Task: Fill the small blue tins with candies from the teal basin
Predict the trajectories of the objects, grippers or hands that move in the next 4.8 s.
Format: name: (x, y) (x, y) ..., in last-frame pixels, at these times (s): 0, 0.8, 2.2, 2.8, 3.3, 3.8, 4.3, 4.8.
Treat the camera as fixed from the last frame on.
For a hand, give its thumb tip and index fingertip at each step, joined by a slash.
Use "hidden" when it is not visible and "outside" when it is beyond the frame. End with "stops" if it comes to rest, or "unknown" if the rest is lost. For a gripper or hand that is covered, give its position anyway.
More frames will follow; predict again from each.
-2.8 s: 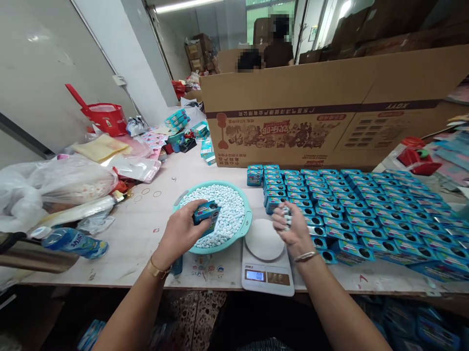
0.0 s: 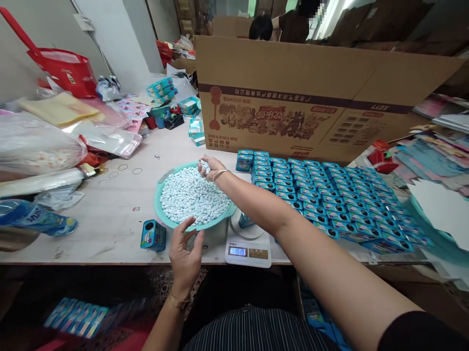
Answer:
small blue tin: (246, 220) (246, 220) (250, 163) (249, 163) (250, 163) (243, 167) stops
small blue tin: (153, 235) (153, 235) (153, 235) (153, 235) (153, 235) (153, 235) (150, 235) (246, 227)
handful of white and blue candies: (204, 169) (201, 172) (311, 193) (284, 192) (292, 191) (297, 195) (281, 196) (291, 204)
left hand: (201, 231)/(193, 219) (215, 230)/(212, 220) (244, 166)/(248, 163) (284, 198)/(276, 201) (251, 156)/(252, 159) (218, 151)/(215, 147) (157, 234)/(147, 226) (243, 231)/(250, 218)
right hand: (203, 156)/(202, 160) (192, 161)/(195, 166) (308, 177)/(311, 179) (285, 174)/(284, 179) (294, 175)/(294, 179) (296, 179)/(298, 183) (277, 182)/(280, 183) (289, 187)/(291, 190)

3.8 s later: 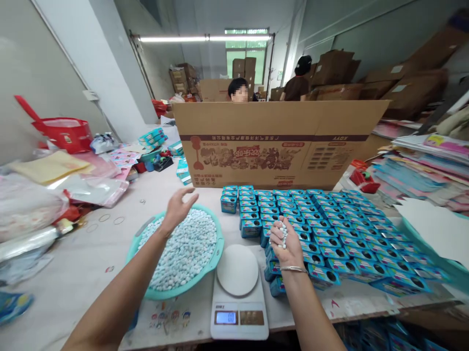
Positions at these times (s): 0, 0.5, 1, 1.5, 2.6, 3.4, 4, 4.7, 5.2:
small blue tin: (134, 320) (111, 314) (222, 291) (236, 263) (243, 250) (244, 247) (241, 254) (236, 259) (242, 258)
handful of white and blue candies: (283, 234) (266, 237) (279, 245) (288, 247) (254, 236) (251, 234) (268, 232) (267, 232) (274, 233)
left hand: (198, 194)/(196, 190) (125, 306)/(116, 295) (223, 294)/(231, 274) (194, 266)/(160, 241) (248, 256)/(249, 242) (249, 254)/(249, 244) (249, 258)/(245, 238) (237, 262)/(237, 250) (244, 264)/(248, 244)
right hand: (279, 216)/(282, 220) (260, 221)/(263, 223) (273, 226)/(276, 229) (282, 228)/(284, 231) (257, 214)/(256, 221) (250, 220)/(249, 225) (268, 214)/(267, 222) (267, 214)/(266, 221) (273, 214)/(273, 222)

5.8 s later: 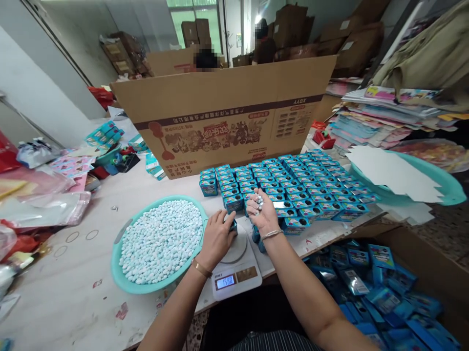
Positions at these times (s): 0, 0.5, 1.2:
small blue tin: (232, 225) (214, 187) (244, 205)
handful of white and blue candies: (259, 202) (296, 211) (392, 292)
left hand: (232, 233)/(235, 214) (209, 192)/(210, 184) (316, 312)/(318, 282)
right hand: (255, 187)/(258, 192) (291, 197)/(295, 201) (384, 266)/(393, 278)

